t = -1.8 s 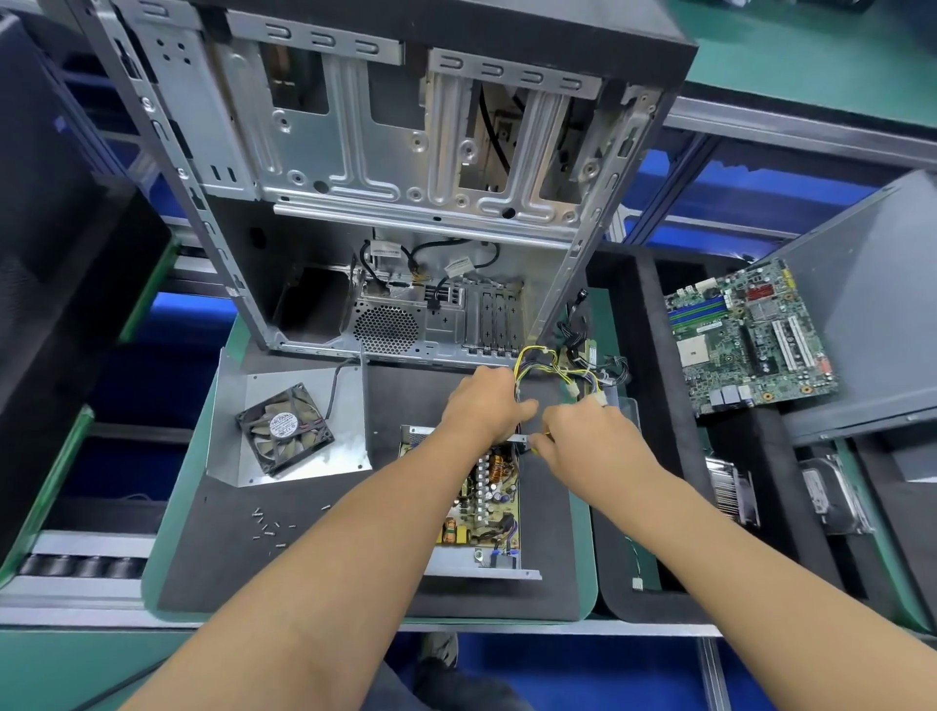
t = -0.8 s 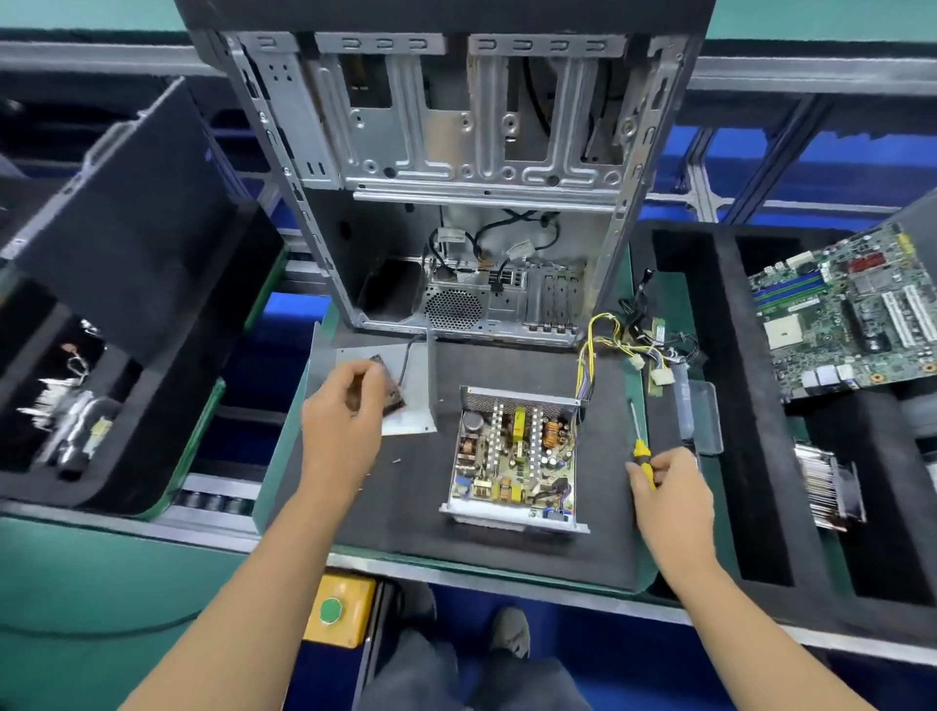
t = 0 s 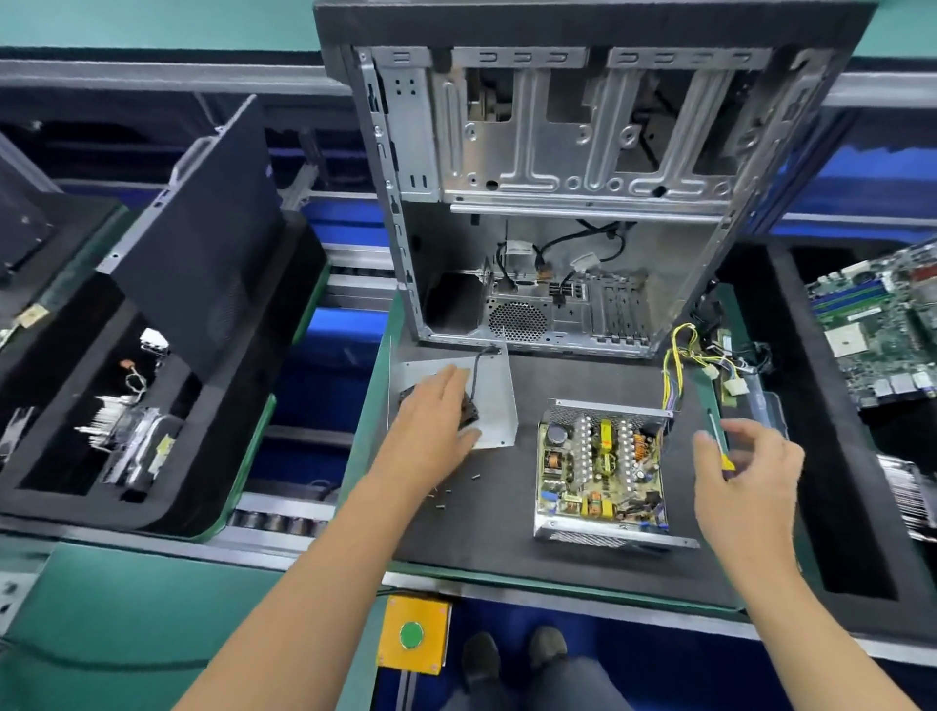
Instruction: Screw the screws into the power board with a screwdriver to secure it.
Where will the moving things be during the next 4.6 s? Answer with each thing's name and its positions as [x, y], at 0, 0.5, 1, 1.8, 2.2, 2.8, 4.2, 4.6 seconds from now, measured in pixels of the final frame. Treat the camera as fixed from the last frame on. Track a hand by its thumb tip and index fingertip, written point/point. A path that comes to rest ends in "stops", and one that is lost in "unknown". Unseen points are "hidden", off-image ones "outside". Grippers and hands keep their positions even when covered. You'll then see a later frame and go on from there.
black cooling fan: [451, 408] [492, 370] [619, 481] hidden hidden hidden hidden hidden
left hand: [470, 430]/[460, 380] [492, 415]/[484, 325] [615, 494]/[633, 434] [613, 508]/[623, 498] [615, 508]/[602, 527] [612, 537]/[605, 507] [652, 550]/[649, 498] [671, 560]/[659, 486]
right hand: [702, 434]/[721, 420] [727, 407]/[752, 372] [662, 488]/[652, 476] [675, 507]/[691, 527] [683, 524]/[681, 533] [644, 525]/[643, 499] [684, 510]/[684, 503] [663, 512]/[657, 496]

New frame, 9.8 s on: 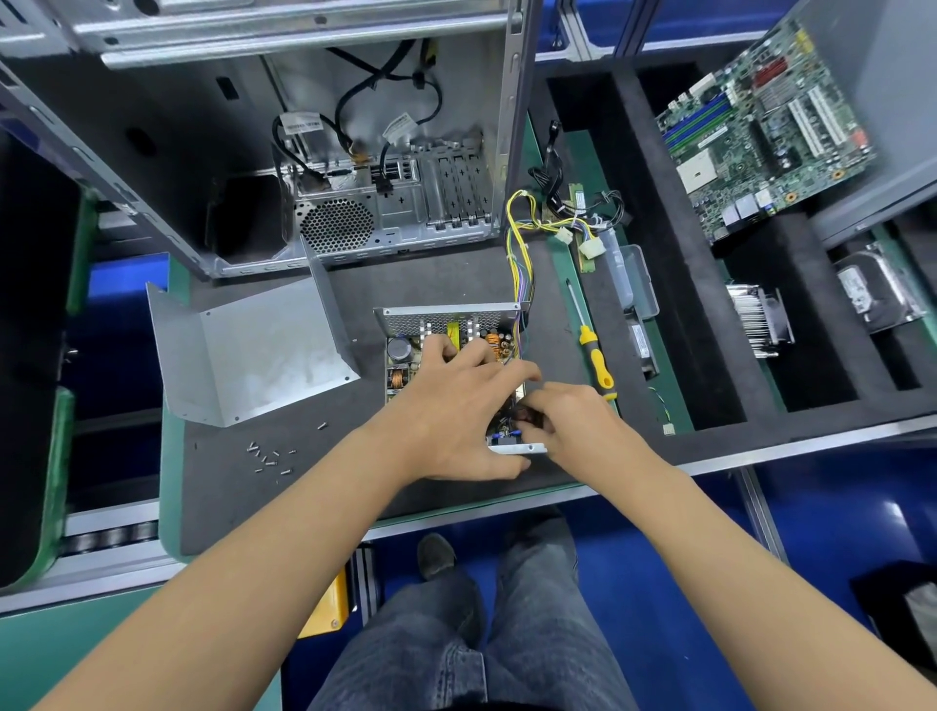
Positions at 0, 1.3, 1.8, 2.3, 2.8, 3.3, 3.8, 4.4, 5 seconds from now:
left hand: [526, 461]/[524, 380] [525, 459]/[525, 382] [527, 461]/[526, 381] [525, 461]/[525, 383] [522, 462]/[524, 384] [526, 463]/[524, 381] [527, 464]/[527, 376] [529, 462]/[532, 372] [537, 461]/[496, 404]
right hand: [519, 421]/[523, 412] [521, 423]/[514, 410] [524, 426]/[528, 418] [517, 415]/[518, 409] [524, 411]/[522, 411] [545, 412]/[529, 398] [532, 400]/[540, 379] [545, 415]/[533, 399] [527, 422]/[517, 410]

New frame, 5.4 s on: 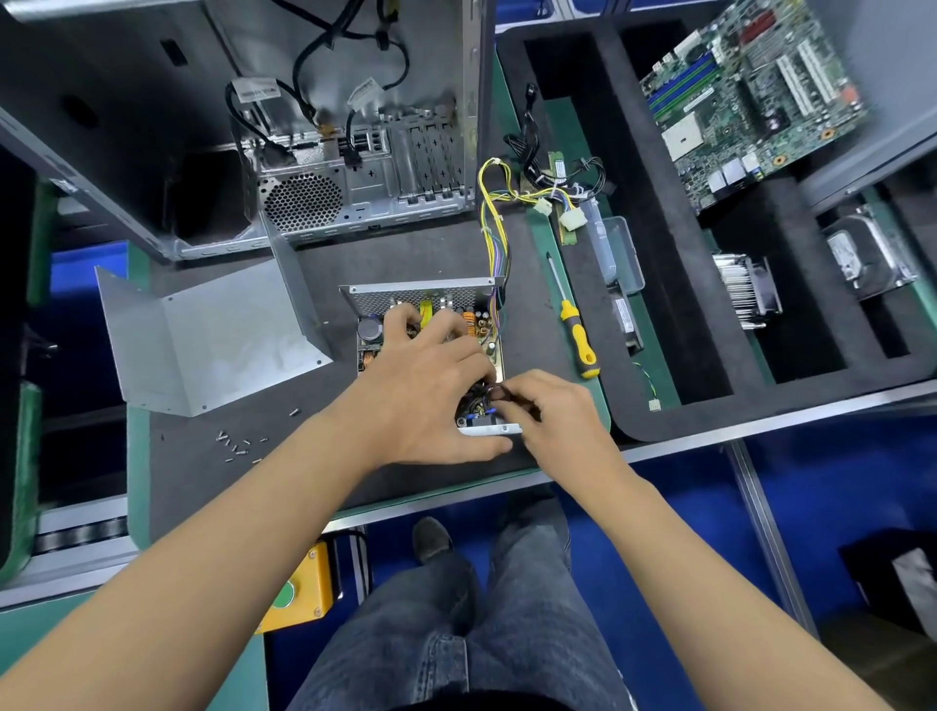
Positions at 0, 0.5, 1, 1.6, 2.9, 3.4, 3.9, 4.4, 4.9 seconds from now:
open power supply unit with circuit board and wires: [427, 355] [428, 354] [428, 355] [429, 363] [425, 282] stops
black cooling fan: hidden hidden hidden [412, 419] [403, 324] stops
yellow and black screwdriver: [570, 312] [570, 312] [570, 312] [570, 312] [570, 312] [570, 312] [570, 312] [570, 312] [604, 311]
left hand: [510, 439]/[473, 384] [511, 438]/[476, 385] [508, 438]/[476, 387] [401, 452]/[398, 403] [162, 482]/[170, 463] [178, 473]/[178, 460] [199, 445]/[212, 436] [425, 396]/[431, 391] [441, 372]/[448, 372]
right hand: [498, 403]/[497, 394] [501, 406]/[504, 400] [502, 405]/[505, 406] [500, 451]/[486, 413] [293, 429]/[291, 424] [246, 428]/[249, 427] [264, 420]/[258, 425] [468, 386]/[457, 359] [604, 329]/[606, 324]

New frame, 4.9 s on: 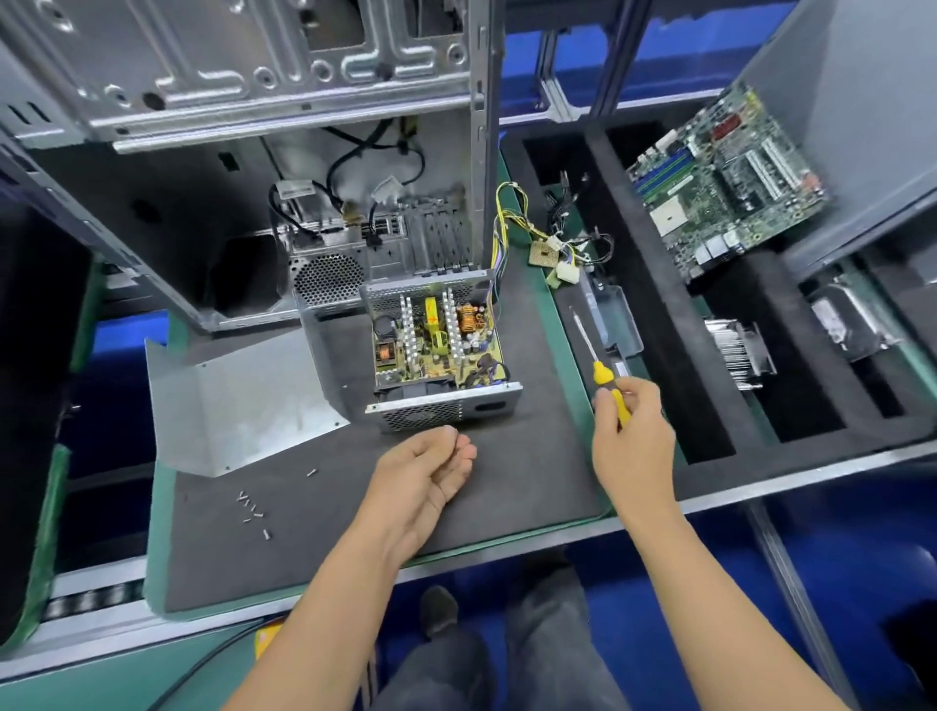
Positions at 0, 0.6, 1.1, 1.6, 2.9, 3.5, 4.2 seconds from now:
yellow and black screwdriver: [603, 375] [515, 464] [501, 463] [503, 466] [557, 474] stops
small silver screw: hidden [445, 432] [433, 438] [438, 442] [506, 411] [517, 411] [514, 411]
left hand: [451, 434]/[458, 434] [433, 429]/[445, 435] [424, 429]/[434, 434] [429, 431]/[435, 433] [447, 407]/[436, 421] [501, 403]/[500, 369] [502, 405]/[485, 373]
right hand: [605, 392]/[606, 387] [524, 477]/[519, 462] [511, 474]/[505, 453] [511, 471]/[504, 458] [565, 485]/[550, 475] stops

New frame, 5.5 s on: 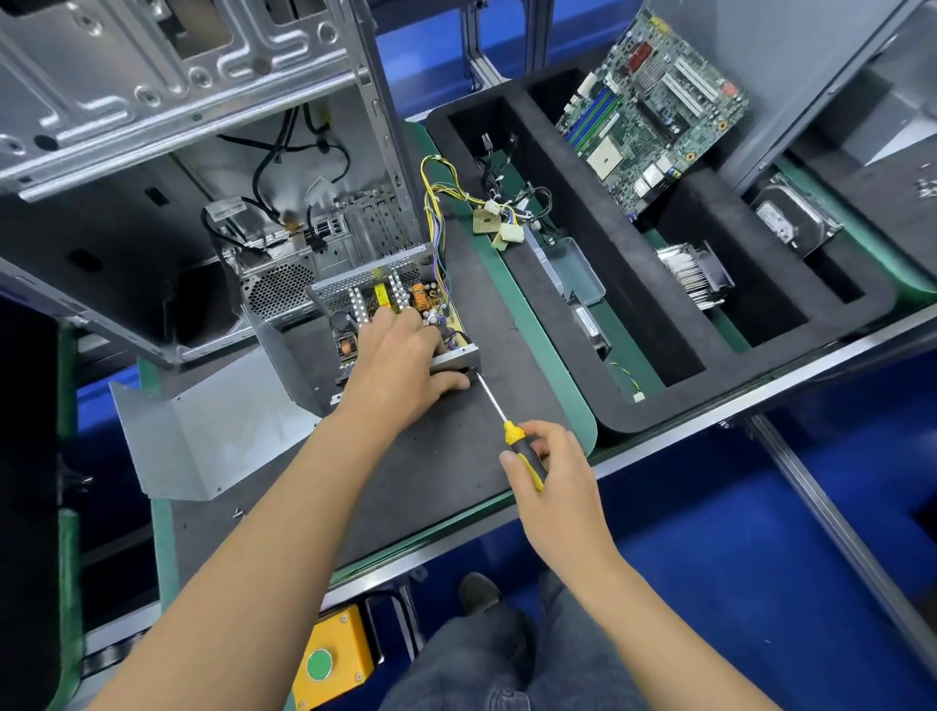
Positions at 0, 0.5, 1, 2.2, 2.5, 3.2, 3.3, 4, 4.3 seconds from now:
left hand: [468, 380]/[429, 358] [470, 375]/[459, 327] [468, 369]/[462, 348] [463, 381]/[426, 343] [465, 382]/[431, 352] [454, 375]/[432, 350] [455, 374]/[429, 353] [445, 374]/[428, 356] [446, 370]/[435, 354]

